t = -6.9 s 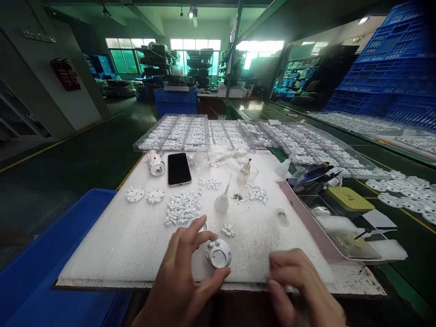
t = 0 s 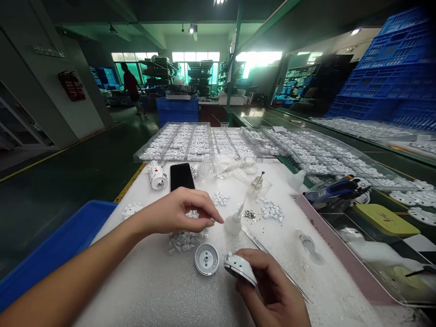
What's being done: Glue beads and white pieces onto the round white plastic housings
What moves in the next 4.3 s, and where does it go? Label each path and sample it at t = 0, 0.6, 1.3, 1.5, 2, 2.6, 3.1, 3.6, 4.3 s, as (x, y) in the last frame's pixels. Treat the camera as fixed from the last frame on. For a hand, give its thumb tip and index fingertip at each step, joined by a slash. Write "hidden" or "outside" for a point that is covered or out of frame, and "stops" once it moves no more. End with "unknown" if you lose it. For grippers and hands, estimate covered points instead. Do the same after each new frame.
round white plastic housing: (240, 269) (238, 268) (243, 265) (247, 264) (247, 269) (155, 285) (149, 279) (172, 279) (193, 281)
translucent glue squeeze bottle: (233, 223) (233, 223) (233, 223) (233, 223) (233, 223) (234, 229) (217, 268) (208, 253) (243, 298)
left hand: (211, 226)/(223, 225) (233, 267)/(234, 256) (235, 282)/(250, 252) (237, 267)/(255, 255) (235, 263)/(255, 259) (166, 269)/(164, 278) (149, 278)/(145, 283) (161, 288)/(179, 272) (191, 286)/(210, 268)
right hand: (240, 269)/(235, 263) (233, 264)/(232, 258) (238, 265)/(242, 264) (239, 268)/(246, 266) (242, 270)/(245, 261) (231, 230)/(237, 219) (218, 267)/(212, 245) (181, 283)/(179, 277) (198, 297)/(198, 313)

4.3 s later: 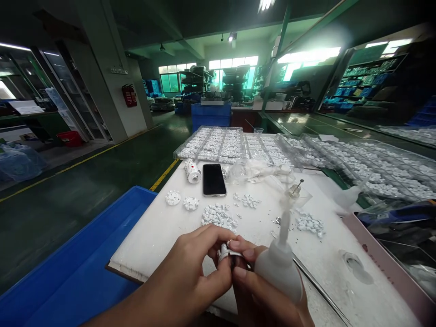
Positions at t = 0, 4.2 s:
round white plastic housing: (230, 253) (192, 254)
translucent glue squeeze bottle: (279, 268) (288, 256)
left hand: (227, 258)/(244, 249) (191, 254)/(189, 262)
right hand: (231, 270)/(239, 267) (279, 239)/(281, 235)

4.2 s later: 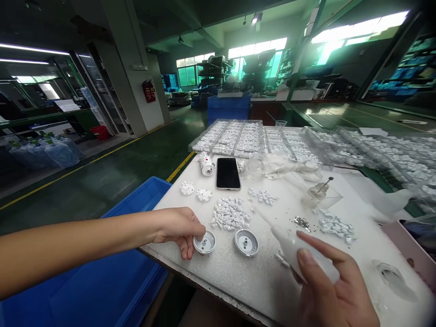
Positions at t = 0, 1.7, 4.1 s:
translucent glue squeeze bottle: (307, 256) (270, 223) (270, 223)
thin metal applicator pin: (326, 183) (256, 230) (357, 168)
right hand: (297, 237)/(300, 235) (298, 250)/(281, 241) (379, 152)/(379, 160)

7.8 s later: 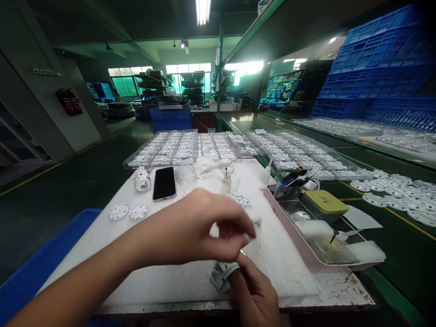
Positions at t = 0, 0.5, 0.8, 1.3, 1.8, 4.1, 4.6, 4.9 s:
round white plastic housing: (224, 275) (221, 301) (214, 300) (197, 288) (196, 311) (184, 313) (185, 315) (189, 310)
left hand: (239, 235)/(254, 240) (209, 284)/(226, 292) (201, 280)/(218, 289) (191, 268)/(205, 270) (189, 299)/(199, 296) (173, 317)/(193, 314) (179, 315)/(193, 316) (168, 303)/(177, 300)
right hand: (228, 267)/(218, 257) (211, 273)/(207, 287) (206, 272)/(197, 283) (208, 272)/(198, 271) (212, 294)/(214, 293) unknown

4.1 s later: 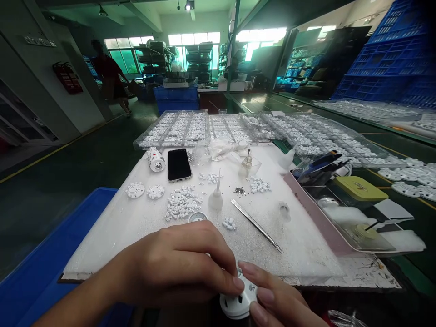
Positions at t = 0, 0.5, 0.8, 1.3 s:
round white plastic housing: (238, 298) (236, 298) (236, 292) (245, 253)
left hand: (228, 301)/(247, 299) (229, 297)/(244, 299) (211, 284)/(222, 282) (171, 234)/(181, 236)

